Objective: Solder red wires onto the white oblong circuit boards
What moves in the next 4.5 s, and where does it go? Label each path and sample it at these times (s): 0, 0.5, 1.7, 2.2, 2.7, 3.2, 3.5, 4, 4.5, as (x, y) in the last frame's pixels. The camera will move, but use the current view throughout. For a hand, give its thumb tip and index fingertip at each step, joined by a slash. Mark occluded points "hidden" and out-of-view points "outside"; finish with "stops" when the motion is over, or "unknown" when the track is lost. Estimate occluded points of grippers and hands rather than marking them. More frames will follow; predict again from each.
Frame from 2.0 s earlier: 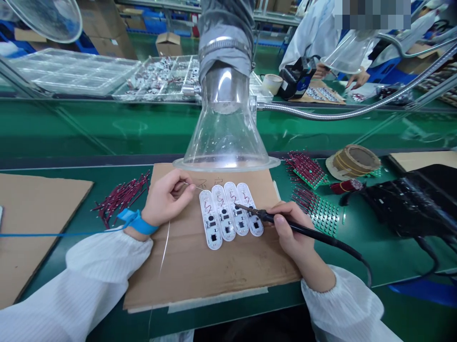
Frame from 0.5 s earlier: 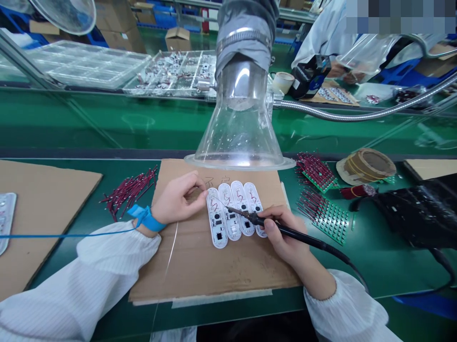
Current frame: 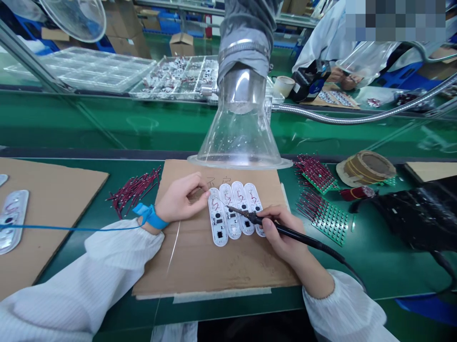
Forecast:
black soldering iron: (280, 228) (280, 228) (264, 230) (261, 229) (299, 225) (285, 230) (285, 233) (267, 234) (266, 234)
thin solder wire: (179, 226) (183, 194) (182, 198) (182, 198) (191, 211) (191, 206) (183, 197) stops
left hand: (207, 191)/(206, 195) (188, 195)/(190, 197) (187, 199)/(187, 202) (188, 199)/(187, 202) (200, 209)/(197, 213) (202, 205)/(198, 208) (190, 197)/(187, 199) stops
right hand: (260, 216)/(257, 216) (269, 219)/(263, 218) (251, 228)/(248, 221) (245, 230)/(243, 222) (282, 213)/(273, 209) (269, 219)/(263, 212) (267, 222)/(266, 206) (250, 227)/(250, 223) (248, 225)/(247, 225)

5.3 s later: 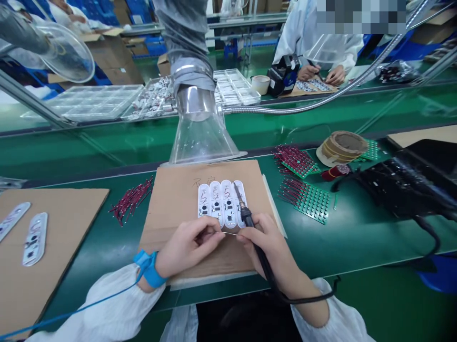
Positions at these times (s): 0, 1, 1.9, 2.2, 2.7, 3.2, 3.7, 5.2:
black soldering iron: (255, 237) (308, 249) (305, 249) (305, 248) (299, 249) (292, 242) (288, 244) (281, 243)
thin solder wire: (216, 232) (203, 209) (202, 210) (202, 210) (201, 210) (196, 204) (198, 207) (198, 210)
left hand: (223, 236)/(220, 239) (208, 205)/(208, 208) (210, 208)/(210, 210) (210, 207)/(210, 210) (210, 208)/(210, 211) (205, 201)/(205, 202) (207, 203)/(208, 205) (209, 205)/(209, 209)
right hand: (238, 237)/(234, 240) (291, 240)/(288, 239) (287, 239)/(285, 237) (287, 240)/(284, 238) (281, 240)/(278, 239) (278, 233)/(274, 231) (272, 236)/(269, 235) (264, 237)/(262, 235)

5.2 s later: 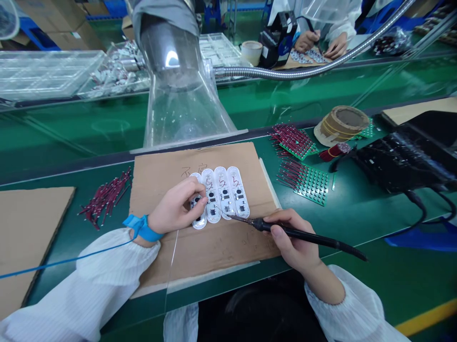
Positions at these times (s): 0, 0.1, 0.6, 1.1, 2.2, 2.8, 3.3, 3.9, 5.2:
black soldering iron: (286, 231) (287, 231) (287, 229) (280, 229) (277, 234) (272, 235) (272, 233) (264, 239) (257, 239)
thin solder wire: (191, 203) (191, 203) (184, 201) (175, 210) (180, 210) (179, 210) (173, 209) (177, 213) (175, 212)
left hand: (204, 197)/(204, 201) (204, 197)/(203, 201) (193, 196)/(194, 200) (186, 207)/(180, 212) (187, 210)/(185, 215) (187, 211)/(186, 217) (178, 209)/(175, 215) (182, 213)/(177, 219) (179, 216)/(177, 220)
right hand: (268, 225)/(265, 223) (269, 225)/(266, 222) (268, 223)/(265, 221) (266, 222)/(262, 221) (257, 226)/(253, 223) (252, 228)/(249, 225) (256, 226)/(251, 223) (242, 233)/(239, 229) (236, 238)/(233, 229)

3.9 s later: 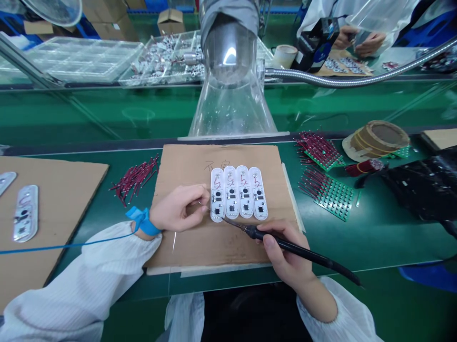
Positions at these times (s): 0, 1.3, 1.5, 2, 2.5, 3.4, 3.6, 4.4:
black soldering iron: (283, 244) (276, 242) (278, 242) (280, 241) (274, 234) (292, 231) (286, 225) (254, 209)
thin solder wire: (200, 204) (198, 203) (198, 203) (194, 200) (28, 280) (167, 169) (180, 168) (183, 179)
white oblong circuit board: (26, 213) (26, 213) (26, 213) (26, 213) (25, 209) (206, 192) stops
left hand: (204, 205)/(201, 210) (201, 207)/(200, 211) (201, 207)/(199, 211) (196, 208)/(195, 208) (39, 199)/(17, 218) (180, 175)/(176, 175) (187, 166)/(181, 171) (189, 181)/(184, 183)
right hand: (260, 235)/(257, 230) (254, 239)/(251, 229) (256, 239)/(252, 228) (260, 239)/(256, 227) (269, 237)/(264, 224) (279, 227)/(275, 216) (270, 221)/(272, 209) (240, 200)/(238, 200)

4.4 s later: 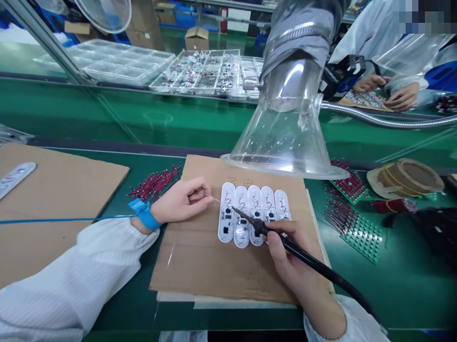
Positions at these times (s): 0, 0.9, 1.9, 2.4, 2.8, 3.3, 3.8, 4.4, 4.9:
black soldering iron: (286, 243) (283, 244) (298, 252) (300, 282) (294, 283) (292, 282) (290, 280) (285, 281) (333, 279)
thin solder wire: (205, 195) (204, 192) (202, 199) (207, 208) (207, 210) (207, 213) (206, 213) (205, 213) (197, 203)
left hand: (210, 199)/(205, 199) (208, 198)/(204, 200) (216, 203)/(208, 202) (218, 218)/(211, 217) (217, 217)/(214, 219) (216, 218)/(212, 221) (216, 219)/(211, 221) (216, 222)/(210, 223) (209, 197)/(191, 202)
right hand: (269, 230)/(266, 229) (265, 230)/(262, 229) (279, 242)/(276, 235) (279, 269)/(275, 263) (273, 268)/(269, 263) (272, 271)/(266, 262) (272, 274)/(265, 261) (267, 283)/(259, 263) (312, 265)/(300, 252)

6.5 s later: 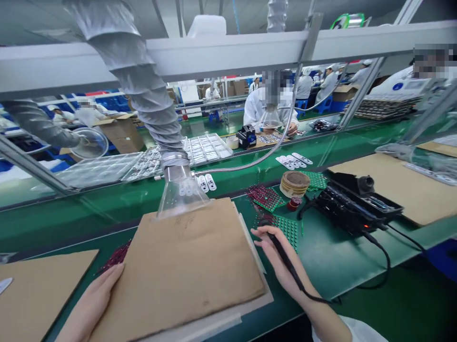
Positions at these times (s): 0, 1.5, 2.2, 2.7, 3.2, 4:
black soldering iron: (278, 247) (261, 245) (262, 242) (261, 242) (250, 244) (242, 255)
thin solder wire: hidden (119, 332) (169, 259) (184, 254) (197, 249) (212, 251)
brown cardboard sheet: hidden (200, 254) (207, 266) stops
right hand: (265, 236)/(261, 230) (251, 240)/(245, 229) (256, 235)/(247, 228) (255, 236)/(245, 233) (242, 244)/(236, 240) (229, 257)/(230, 257)

